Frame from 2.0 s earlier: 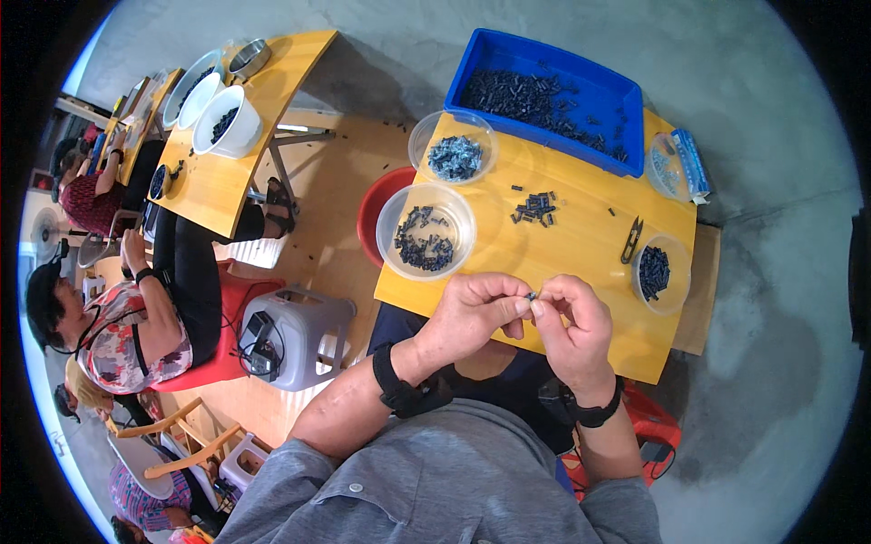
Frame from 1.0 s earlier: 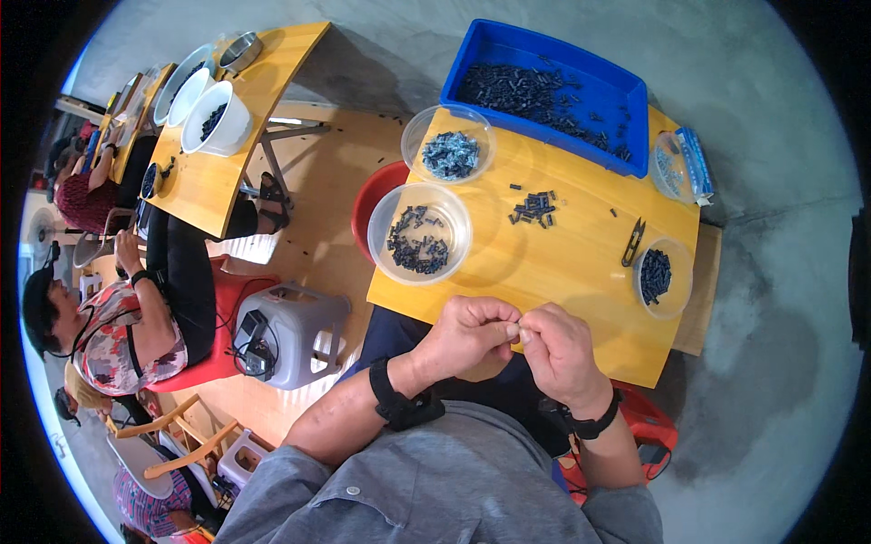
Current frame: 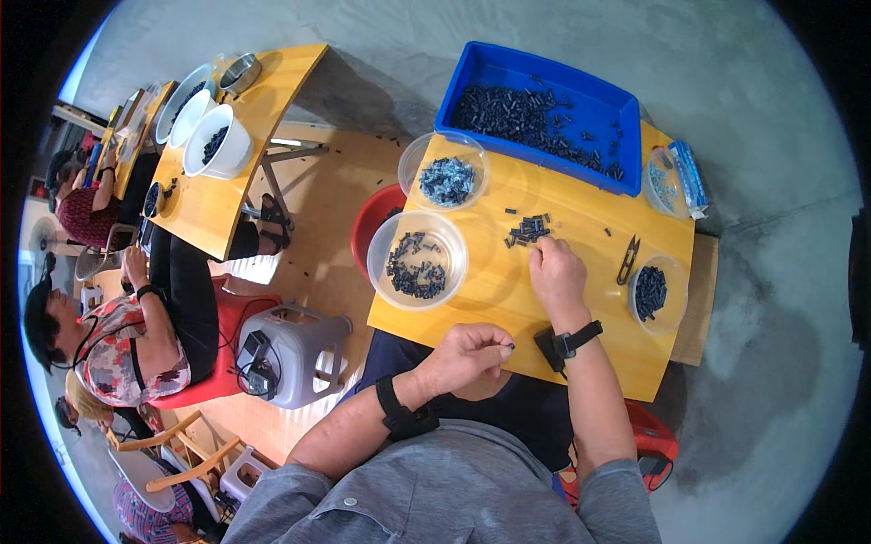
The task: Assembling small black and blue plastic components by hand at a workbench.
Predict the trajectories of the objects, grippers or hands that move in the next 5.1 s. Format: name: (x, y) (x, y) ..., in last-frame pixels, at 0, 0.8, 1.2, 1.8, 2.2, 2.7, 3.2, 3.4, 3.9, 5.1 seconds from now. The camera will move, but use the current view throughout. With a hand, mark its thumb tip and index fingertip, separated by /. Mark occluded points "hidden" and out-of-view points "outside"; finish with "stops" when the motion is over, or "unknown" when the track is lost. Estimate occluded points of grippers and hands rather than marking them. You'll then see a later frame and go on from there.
small black plastic part with blue insert: (512, 347) (505, 334) (511, 328) (515, 337) (515, 332) (514, 329) hidden hidden hidden (526, 337)
small black plastic sleeve: hidden hidden (544, 294) (524, 330) (521, 327) (517, 325) hidden hidden hidden hidden
left hand: (508, 352)/(511, 352) (501, 338)/(505, 337) (506, 334)/(511, 334) (510, 342)/(517, 340) (509, 339)/(514, 336) (510, 333)/(515, 333) (516, 330)/(524, 331) (518, 331)/(525, 332) (523, 337)/(528, 338) (520, 344)/(525, 344)
right hand: (535, 249)/(543, 252) (544, 263)/(549, 258) (552, 287)/(547, 289) (533, 331)/(527, 327) (529, 328)/(526, 327) (526, 327)/(527, 326) (527, 325)/(530, 324) (528, 325)/(530, 326) (532, 329)/(533, 326) (539, 327)/(531, 333)

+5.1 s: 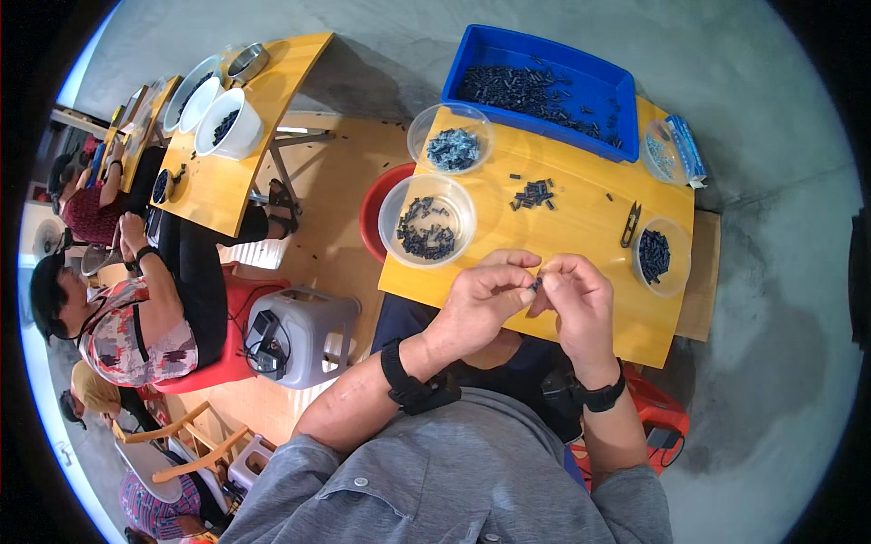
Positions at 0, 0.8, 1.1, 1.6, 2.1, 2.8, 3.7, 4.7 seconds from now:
small black plastic part with blue insert: (535, 286) (541, 302) (537, 304) (544, 303) hidden hidden hidden hidden
small black plastic part with blue insert: hidden hidden hidden hidden hidden (548, 206) (533, 257) (505, 287)
left hand: (530, 294)/(534, 293) (537, 306)/(547, 312) (533, 304)/(549, 300) (538, 305)/(550, 289) (502, 291)/(503, 289) (503, 289)/(504, 292) (529, 267)/(533, 258) (506, 292)/(505, 291)
right hand: (548, 275)/(540, 282) (553, 270)/(540, 331) (533, 271)/(537, 326) (551, 280)/(548, 316) (647, 245)/(654, 252) (551, 214)/(557, 209) (539, 266)/(539, 260) (562, 197)/(566, 194)

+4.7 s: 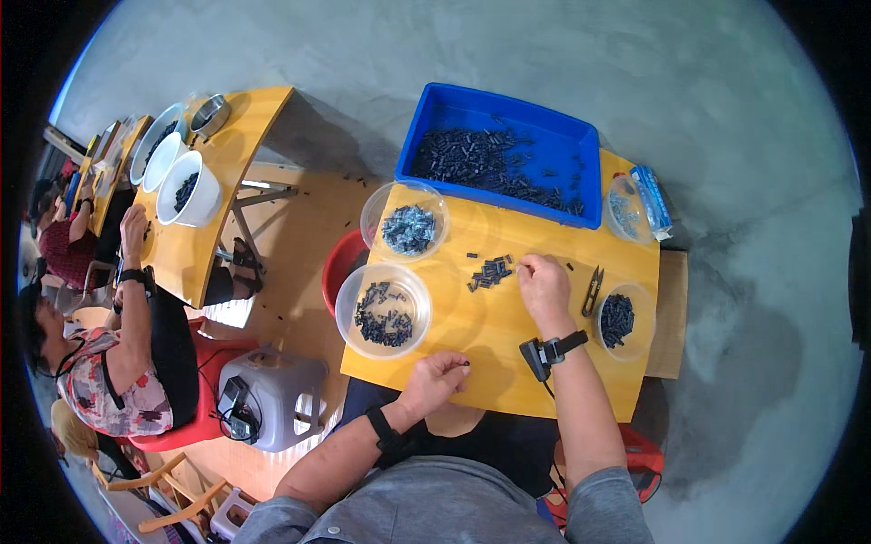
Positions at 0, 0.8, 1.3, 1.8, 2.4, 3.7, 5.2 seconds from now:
small black plastic part with blue insert: (467, 363) (485, 372) (483, 382) (482, 388) (486, 370) (479, 382) (483, 382)
left hand: (467, 369)/(467, 366) (480, 377)/(485, 370) (479, 389)/(483, 385) (482, 392)/(483, 389) (488, 376)/(492, 375) (477, 387)/(479, 387) (477, 388)/(482, 384)
right hand: (523, 267)/(526, 264) (512, 348)/(510, 355) (499, 387)/(496, 388) (493, 394)/(486, 388) (502, 372)/(501, 372) (494, 372)/(490, 374) (520, 363)/(513, 355)

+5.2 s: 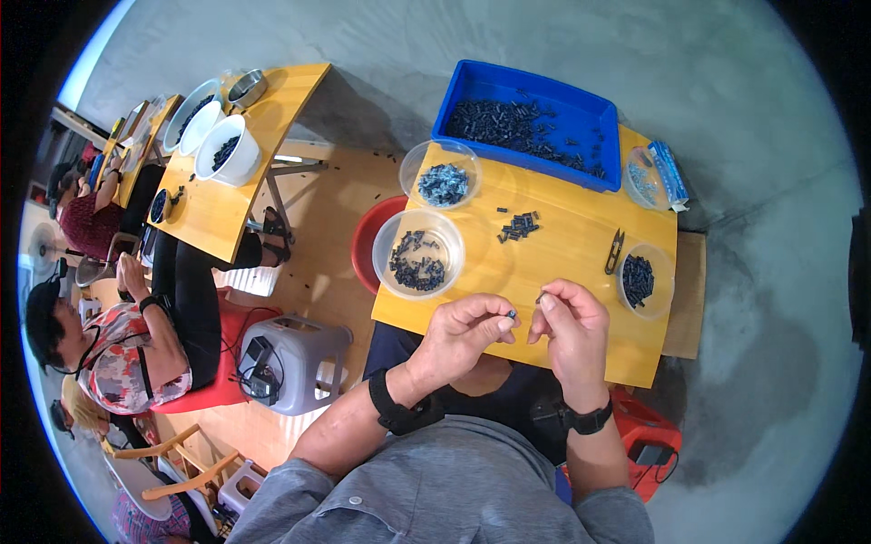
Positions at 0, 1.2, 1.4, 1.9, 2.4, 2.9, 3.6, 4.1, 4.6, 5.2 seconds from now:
small black plastic part with blue insert: (512, 314) (509, 310) (508, 308) (514, 310) (519, 311) (522, 319) (524, 317) (522, 313) (527, 315) (532, 317)
small black plastic sleeve: (540, 296) (515, 304) (513, 304) hidden hidden hidden hidden hidden hidden hidden
left hand: (506, 320)/(511, 318) (508, 316)/(516, 317) (506, 313)/(514, 315) (508, 309)/(515, 315) (519, 313)/(523, 321) (523, 325)/(528, 328) (519, 325)/(523, 322) (520, 322)/(525, 316) (518, 320)/(528, 314) (526, 326)/(534, 323)
right hand: (546, 297)/(540, 290) (523, 305)/(519, 299) (521, 304)/(517, 298) (517, 303)/(515, 297) (529, 307)/(524, 300) (533, 317)/(528, 311) (551, 295)/(522, 338) (534, 302)/(527, 307) (526, 303)/(525, 309) (547, 289)/(531, 347)

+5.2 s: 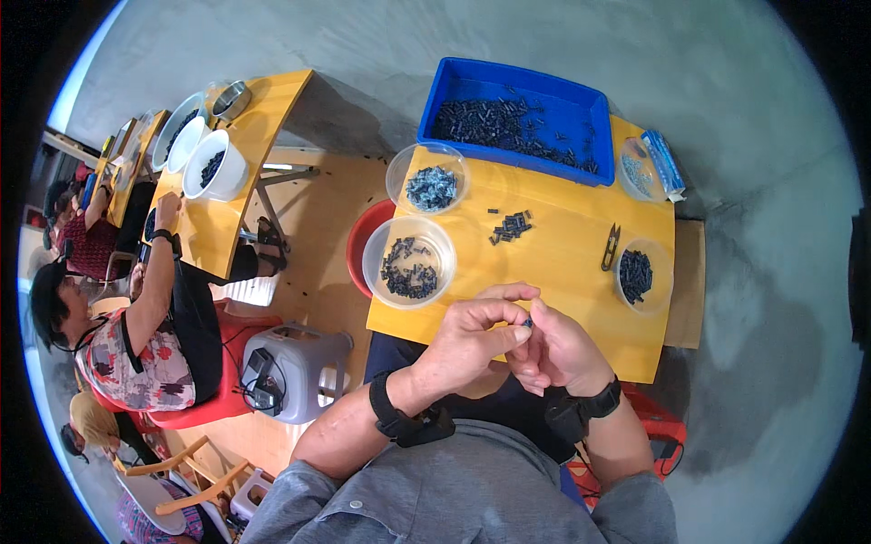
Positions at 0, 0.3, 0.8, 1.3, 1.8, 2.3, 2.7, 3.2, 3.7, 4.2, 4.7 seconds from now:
small black plastic part with blue insert: (528, 322) (527, 335) (531, 339) (534, 342) hidden hidden hidden hidden hidden hidden hidden
left hand: (521, 332)/(530, 329) (525, 342)/(538, 339) (512, 336)/(521, 324) (535, 353)/(545, 335) (499, 316)/(501, 295) (499, 317)/(495, 294) (507, 320)/(498, 296) stops
right hand: (542, 293)/(528, 353) (531, 304)/(537, 359) (513, 316)/(502, 343) (546, 323)/(533, 350) (638, 268)/(641, 265) (649, 179)/(655, 182) (630, 174)/(642, 170) (630, 174)/(636, 168) stops

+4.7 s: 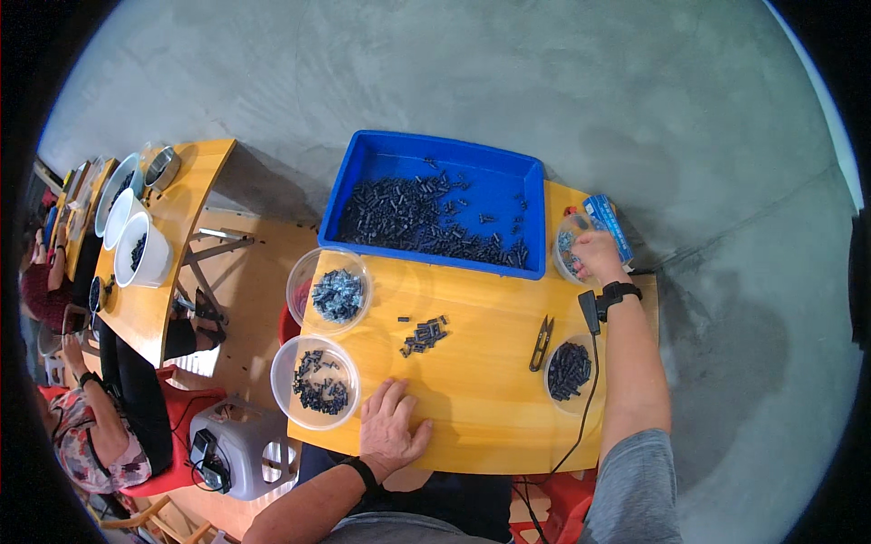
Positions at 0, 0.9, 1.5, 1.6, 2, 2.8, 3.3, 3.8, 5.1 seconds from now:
handful of light blue plastic pieces: hidden hidden hidden hidden (468, 364) (448, 373) stops
right hand: (573, 248)/(572, 244) (569, 247)/(570, 243) (574, 247)/(573, 244) (557, 267)/(555, 263) (492, 337)/(492, 333) (489, 335)/(489, 319) (488, 339)/(487, 332) (456, 363)/(455, 359) (472, 340)/(471, 332)

